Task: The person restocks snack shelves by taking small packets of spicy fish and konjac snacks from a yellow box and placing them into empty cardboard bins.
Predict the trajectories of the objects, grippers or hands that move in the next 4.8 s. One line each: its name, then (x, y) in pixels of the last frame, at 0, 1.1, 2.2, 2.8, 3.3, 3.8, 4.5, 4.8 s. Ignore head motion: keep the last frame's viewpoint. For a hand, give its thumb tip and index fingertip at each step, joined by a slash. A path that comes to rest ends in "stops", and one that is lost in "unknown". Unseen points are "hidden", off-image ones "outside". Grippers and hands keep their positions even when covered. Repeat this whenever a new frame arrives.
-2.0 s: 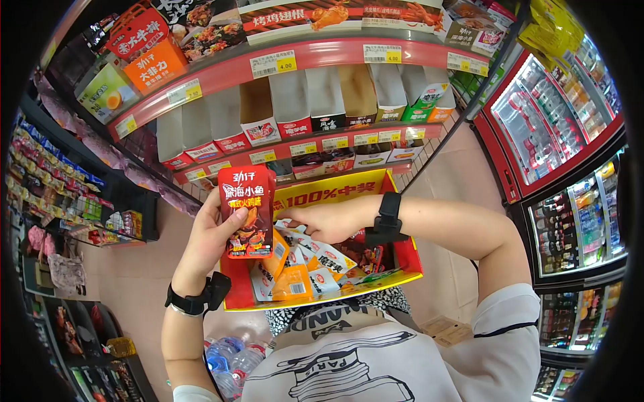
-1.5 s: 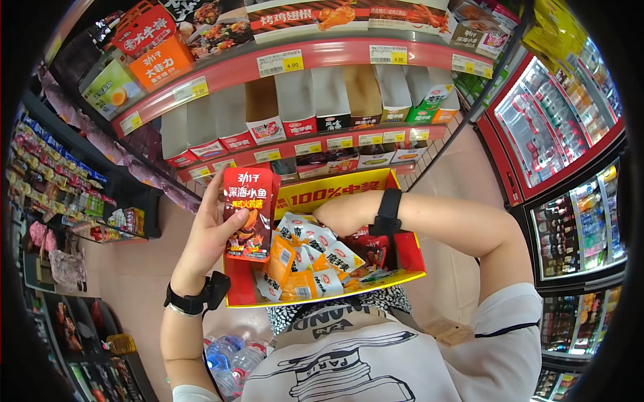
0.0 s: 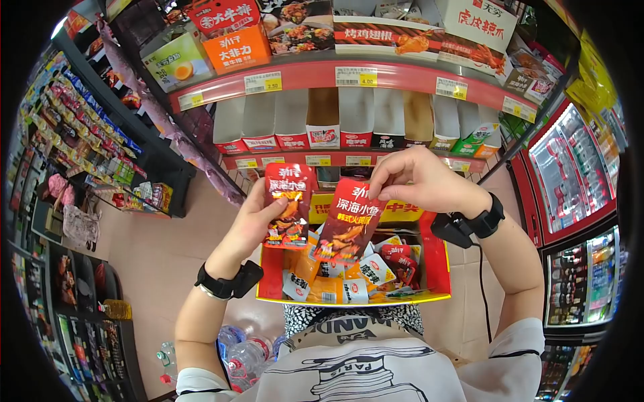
stack of red spicy fish packets: (288, 206) (303, 223) (310, 210) (347, 219) (394, 174) (444, 136) (442, 114) (437, 118)
red spicy fish packet: (348, 221) (306, 223) (313, 206) hidden hidden hidden hidden hidden
red spicy fish packet: hidden hidden (349, 221) (351, 217) (395, 174) hidden hidden hidden
left hand: (285, 197)/(288, 179) (312, 226)/(308, 194) (312, 205)/(318, 178) (358, 233)/(344, 191) (396, 197)/(389, 151) (441, 152)/(433, 122) (429, 118)/(424, 94) (424, 124)/(422, 97)
right hand: (382, 198)/(373, 195) (402, 255)/(397, 253) (370, 193)/(364, 187) (376, 191)/(374, 176) (408, 179)/(400, 142) (455, 139)/(451, 130) (447, 114)/(446, 106) (444, 118)/(444, 109)

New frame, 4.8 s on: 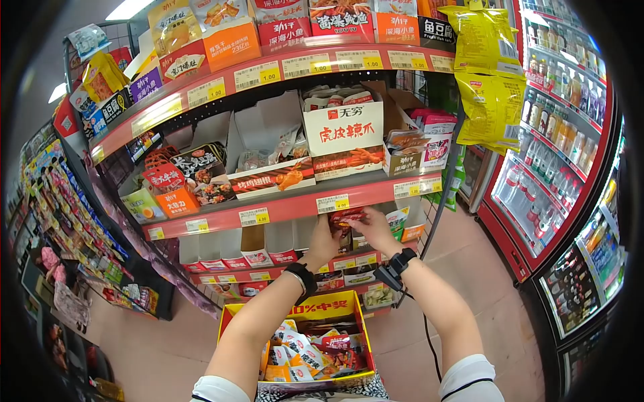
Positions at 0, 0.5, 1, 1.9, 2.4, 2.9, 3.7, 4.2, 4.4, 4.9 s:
stack of red spicy fish packets: (346, 223) (341, 227) (334, 231) stops
left hand: (337, 231)/(330, 208) (337, 238)/(323, 214) (334, 238)/(321, 214) (323, 242)/(309, 215) (255, 306)/(261, 281) (215, 328)/(225, 310) (226, 331)/(238, 317) (237, 332)/(249, 316) (238, 331)/(251, 316) unknown
right hand: (350, 222)/(351, 213) (342, 232)/(350, 221) (337, 240)/(343, 210) (333, 245)/(349, 213) (331, 275)/(334, 238) (276, 332)/(273, 318) (315, 337)/(317, 336) (315, 347)/(315, 344) (317, 345)/(318, 343) (313, 350)/(317, 348)

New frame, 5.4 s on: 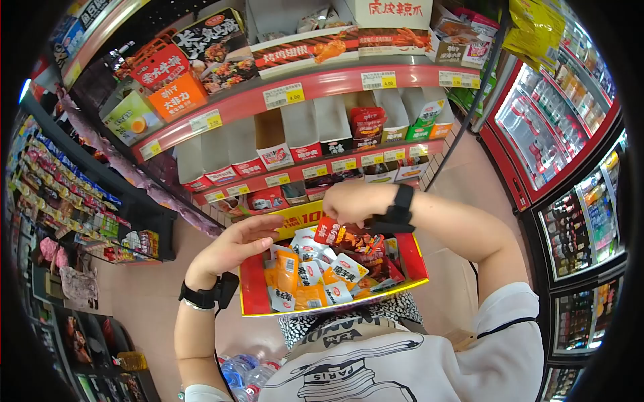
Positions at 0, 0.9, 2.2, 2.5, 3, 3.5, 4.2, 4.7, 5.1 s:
red spicy fish packet: (349, 239) (257, 207) (257, 222) (258, 218) (241, 210) (252, 213) (245, 202) (266, 208) (274, 186)
red spicy fish packet: hidden hidden (277, 230) (276, 228) (258, 218) (272, 219) (265, 209) (275, 199) (287, 181)
red spicy fish packet: hidden hidden hidden hidden hidden hidden (301, 219) (296, 211) (304, 198)
left hand: (272, 242)/(279, 220) (259, 217)/(262, 206) (258, 217)/(270, 200) (270, 228)/(270, 204) (254, 226)/(249, 202) (265, 227)/(258, 202) (254, 212)/(249, 191) (269, 189)/(285, 185) (295, 206)/(284, 175)
right hand: (343, 221)/(347, 218) (302, 205)/(301, 202) (283, 191)/(282, 182) (281, 192)/(282, 183) (356, 256)/(351, 256) (349, 260)/(346, 255) (309, 193)/(312, 186) (309, 173)/(314, 169) (323, 167)/(330, 165)

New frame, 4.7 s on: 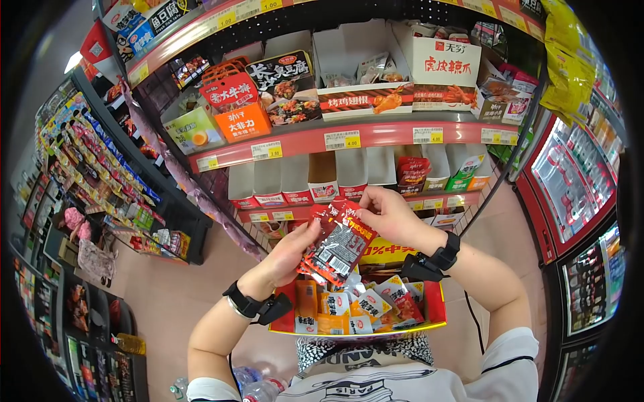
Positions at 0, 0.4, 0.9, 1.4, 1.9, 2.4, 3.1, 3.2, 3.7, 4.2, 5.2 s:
red spicy fish packet: (314, 239) (324, 221) (358, 216) (380, 214) (371, 216) (385, 240) (399, 216) (401, 213) (410, 223) (413, 221) (451, 194)
red spicy fish packet: (324, 233) (336, 219) (368, 216) (393, 212) (385, 213) (397, 233) hidden hidden hidden hidden hidden
red spicy fish packet: (340, 246) (350, 236) (375, 236) (402, 238) (415, 232) (410, 229) (412, 224) (415, 223) (412, 223) (414, 221) (452, 194)
left hand: (321, 224)/(334, 222) (341, 242)/(333, 212) (365, 220)/(365, 214) (384, 214)/(390, 210) (370, 211)/(374, 203) (394, 229)/(397, 219) (399, 217)/(396, 199) (403, 215)/(400, 199) (419, 237)/(409, 209) (417, 232)/(410, 212) (438, 217)/(432, 189)
right hand: (357, 214)/(362, 211) (370, 211)/(376, 209) (383, 230)/(380, 219) (415, 230)/(410, 213) (428, 226)/(422, 210) (416, 222)/(409, 207) (422, 215)/(414, 217) (425, 212)/(417, 210) (418, 227)/(418, 200) (420, 217)/(427, 194) (445, 212)/(453, 183)

